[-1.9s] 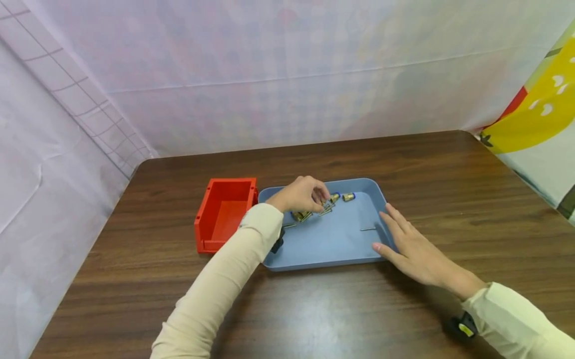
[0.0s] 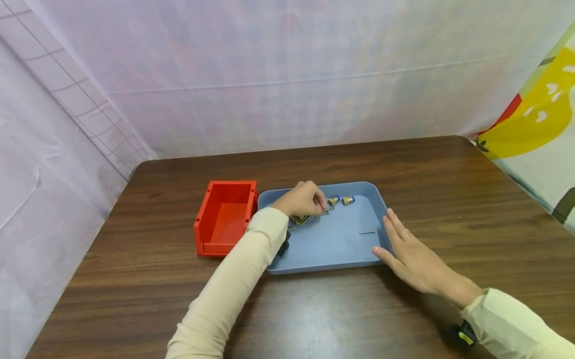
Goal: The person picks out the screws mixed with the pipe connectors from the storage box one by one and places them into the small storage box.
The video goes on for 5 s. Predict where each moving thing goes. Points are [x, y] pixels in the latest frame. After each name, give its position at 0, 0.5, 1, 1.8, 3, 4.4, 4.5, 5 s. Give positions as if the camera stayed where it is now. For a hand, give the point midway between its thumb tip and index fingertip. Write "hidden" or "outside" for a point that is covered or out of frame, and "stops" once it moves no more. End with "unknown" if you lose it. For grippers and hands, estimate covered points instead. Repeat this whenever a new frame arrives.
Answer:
long silver screw: [326, 208] [326, 206] [324, 196] [266, 176] hidden hidden hidden [237, 207]
left hand: [330, 210] [330, 206] [328, 196] [272, 180] [249, 193] [313, 200] [312, 203] [319, 211]

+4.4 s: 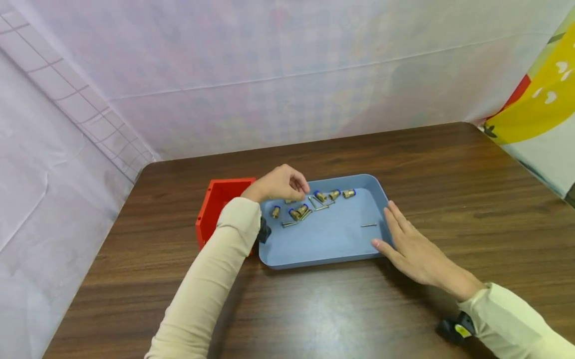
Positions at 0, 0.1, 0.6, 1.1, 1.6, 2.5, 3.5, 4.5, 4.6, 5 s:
long silver screw: [305, 215] [305, 215] [305, 215] [307, 215] [309, 215] [313, 214] [276, 184] [232, 195] [231, 198] [233, 206]
left hand: [313, 196] [313, 199] [320, 206] [321, 209] [322, 210] [324, 202] [285, 177] [240, 186] [240, 189] [240, 193]

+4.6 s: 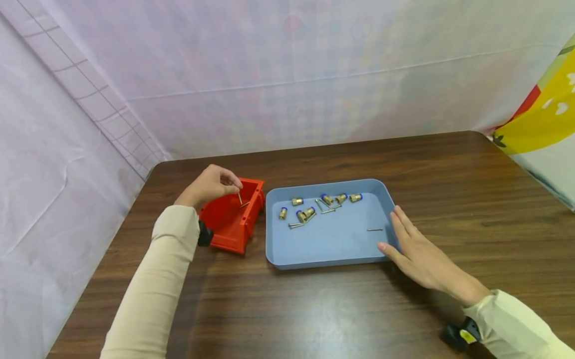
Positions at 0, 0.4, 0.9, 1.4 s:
left hand: [249, 189] [249, 193] [258, 185] [287, 177]

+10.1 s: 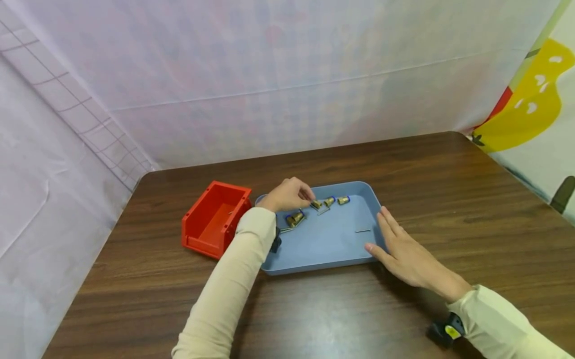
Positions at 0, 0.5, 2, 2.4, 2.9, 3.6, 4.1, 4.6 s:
long silver screw: [314, 207] [314, 207] [316, 212] [315, 212] [311, 204] [296, 193] [265, 184] [234, 189]
left hand: [320, 202] [319, 203] [320, 205] [319, 206] [316, 200] [299, 185] [270, 178] [238, 185]

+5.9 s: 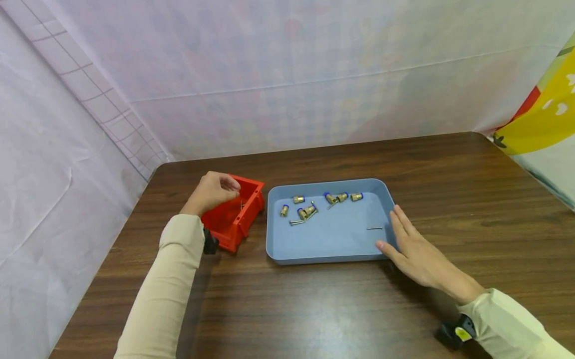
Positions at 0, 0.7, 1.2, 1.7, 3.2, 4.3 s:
long silver screw: [375, 228] [375, 228] [375, 228] [375, 228] [375, 230] [358, 207]
left hand: [248, 192] [268, 176] [313, 175] [356, 197] [377, 227] [359, 206]

